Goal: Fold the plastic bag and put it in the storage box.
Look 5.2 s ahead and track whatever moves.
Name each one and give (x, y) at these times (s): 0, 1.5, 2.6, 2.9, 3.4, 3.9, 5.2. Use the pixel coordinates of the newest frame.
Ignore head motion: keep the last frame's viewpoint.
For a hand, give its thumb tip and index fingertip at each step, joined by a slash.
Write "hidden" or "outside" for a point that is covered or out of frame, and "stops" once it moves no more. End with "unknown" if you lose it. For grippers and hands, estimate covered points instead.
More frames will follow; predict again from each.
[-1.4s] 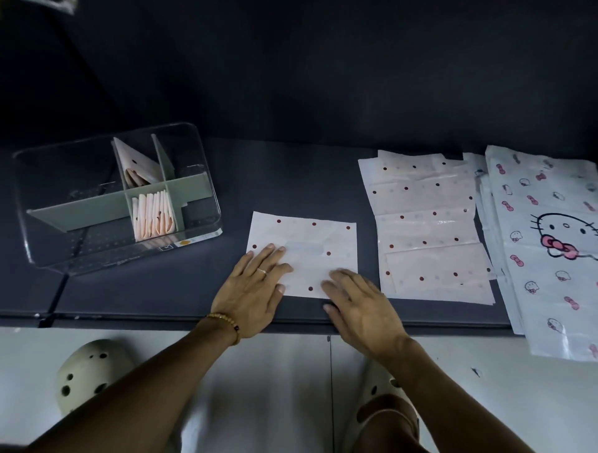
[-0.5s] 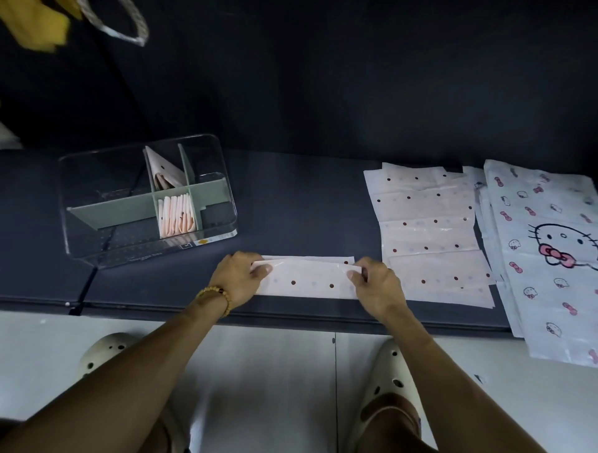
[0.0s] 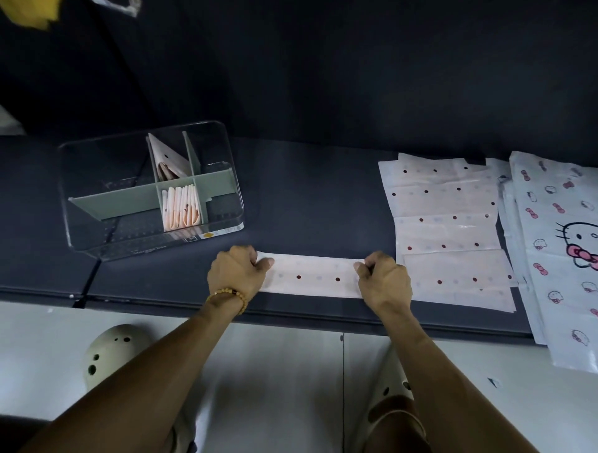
pink polka-dot plastic bag: (310, 276) (304, 272) (295, 274) (292, 273) (303, 272) (302, 271) (292, 271)
left hand: (270, 256)/(253, 268) (266, 297)/(255, 271) (281, 264)/(273, 277) (279, 271)/(269, 260) (290, 279)/(283, 264) (308, 279)/(322, 252) (289, 259)/(289, 255)
right hand: (359, 260)/(366, 267) (319, 304)/(318, 288) (312, 271)/(311, 283) (307, 268)/(310, 277) (320, 285)/(329, 265) (316, 289)/(331, 260) (314, 265)/(316, 251)

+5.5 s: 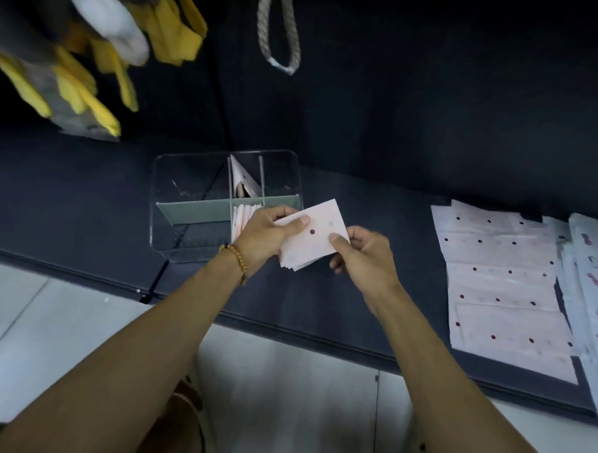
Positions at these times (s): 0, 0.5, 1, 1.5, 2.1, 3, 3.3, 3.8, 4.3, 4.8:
pink polka-dot plastic bag: (311, 234) (277, 167) (241, 174) (245, 177) stops
pink polka-dot plastic bag: (500, 280) (500, 280) (500, 280) (500, 280) (471, 280) (381, 259) (350, 273) (354, 283) stops
left hand: (307, 219)/(306, 224) (228, 181)/(230, 181) (224, 181)/(227, 176) (272, 201)/(277, 197) (472, 320)/(468, 289) (364, 283)/(368, 285) (324, 282)/(322, 291) (320, 289)/(322, 278) (322, 271)/(308, 276) (324, 274)/(309, 262)
right hand: (334, 236)/(328, 241) (290, 170)/(286, 171) (239, 179)/(235, 177) (361, 198)/(352, 197) (520, 331)/(544, 324) (400, 342)/(411, 294) (404, 325)/(405, 340) (395, 297)/(395, 298) (406, 305)/(404, 321) (406, 300)/(409, 316)

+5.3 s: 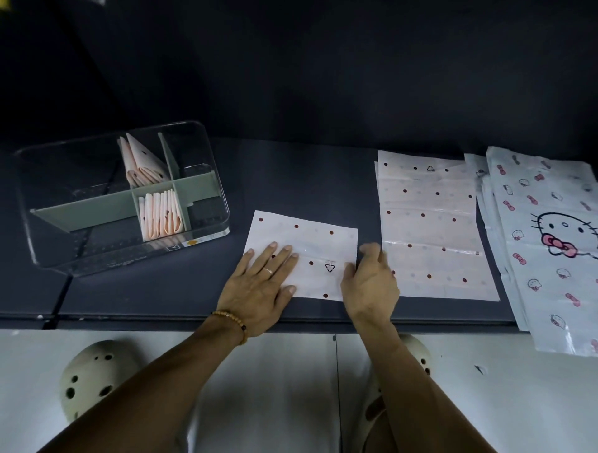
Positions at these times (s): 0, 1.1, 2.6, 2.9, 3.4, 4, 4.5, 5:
pink polka-dot plastic bag: (302, 256) (305, 249) (298, 269) (288, 268) (291, 269) (280, 288) (281, 273) (283, 275)
left hand: (293, 284)/(294, 249) (284, 268)/(296, 253) (253, 276)/(261, 251) (260, 274)/(263, 247) (258, 276)/(263, 244) (247, 335)/(258, 292) (272, 295)/(271, 286) (273, 284)/(267, 285)
right hand: (352, 263)/(362, 256) (339, 274)/(337, 274) (341, 246)/(349, 245) (317, 260)/(318, 245) (329, 275)/(329, 248) (309, 309)/(297, 287) (300, 280)/(302, 292) (303, 275)/(308, 271)

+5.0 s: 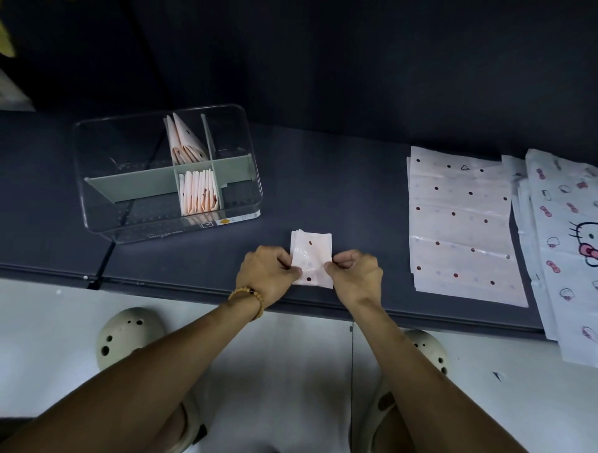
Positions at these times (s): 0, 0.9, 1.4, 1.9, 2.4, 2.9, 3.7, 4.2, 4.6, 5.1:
pink polka-dot plastic bag: (311, 259) (325, 265) (327, 266) (324, 268) (319, 258) (255, 169) (190, 135) (199, 141) stops
pink polka-dot plastic bag: (463, 223) (463, 223) (463, 223) (463, 223) (463, 223) (463, 223) (463, 223) (463, 223) (463, 223) (451, 227)
left hand: (299, 268)/(294, 268) (306, 271)/(302, 250) (325, 273)/(349, 249) (306, 255)/(326, 226) (313, 238)/(316, 239) (214, 159)/(205, 158) (170, 144)/(167, 137) (201, 155)/(203, 147) (384, 221)/(388, 213) (428, 265)/(431, 259)
right hand: (328, 262)/(333, 259) (332, 284)/(353, 259) (334, 284)/(354, 256) (334, 283)/(353, 260) (334, 261)/(356, 234) (264, 170)/(260, 169) (182, 141)/(188, 138) (298, 140)/(291, 141) (495, 248)/(504, 248) (481, 281)/(476, 280)

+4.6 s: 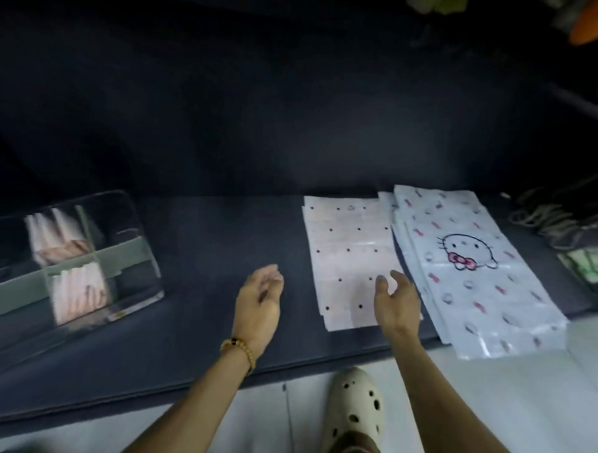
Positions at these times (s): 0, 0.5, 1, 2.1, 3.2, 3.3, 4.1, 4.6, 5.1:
pink polka-dot plastic bag: (355, 260) (352, 261) (299, 267) (238, 319) (236, 316) (236, 316) (233, 314) (234, 316) (235, 328)
left hand: (279, 275)/(282, 266) (336, 303)/(338, 296) (271, 296)/(275, 300) (183, 341)/(173, 356) (203, 347)/(207, 313) (204, 350)/(206, 315) (216, 362)/(220, 325) (188, 326)/(196, 322) (182, 331)/(167, 348)
right hand: (381, 276)/(390, 272) (382, 306)/(380, 306) (295, 352)/(307, 292) (290, 311)/(294, 325) (222, 336)/(226, 308) (207, 350)/(210, 314) (276, 359)/(267, 340) (277, 320)/(279, 321) (278, 303)/(285, 310)

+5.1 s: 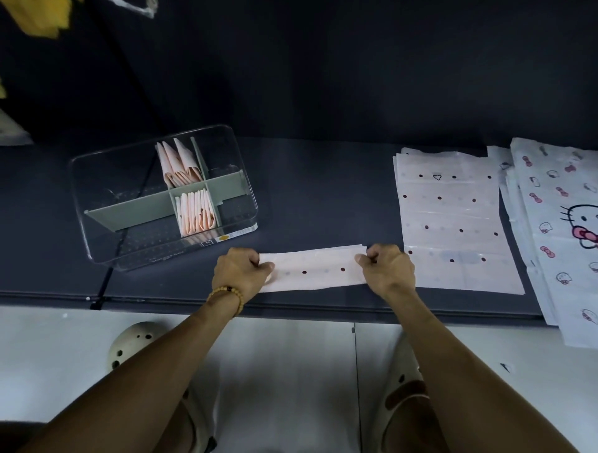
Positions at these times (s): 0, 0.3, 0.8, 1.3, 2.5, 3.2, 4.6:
pink polka-dot plastic bag: (313, 268) (312, 267) (318, 267) (316, 269) (295, 261) (300, 259) (308, 263)
left hand: (270, 261)/(259, 272) (267, 263)/(259, 247) (276, 281)/(283, 251) (276, 280)/(282, 254) (279, 263)/(274, 271) (288, 264)/(292, 251) (296, 244)/(301, 221)
right hand: (359, 250)/(365, 258) (356, 248)/(364, 256) (282, 280)/(285, 248) (356, 270)/(354, 241) (313, 262)/(314, 272) (316, 245)/(320, 242) (320, 276)/(328, 254)

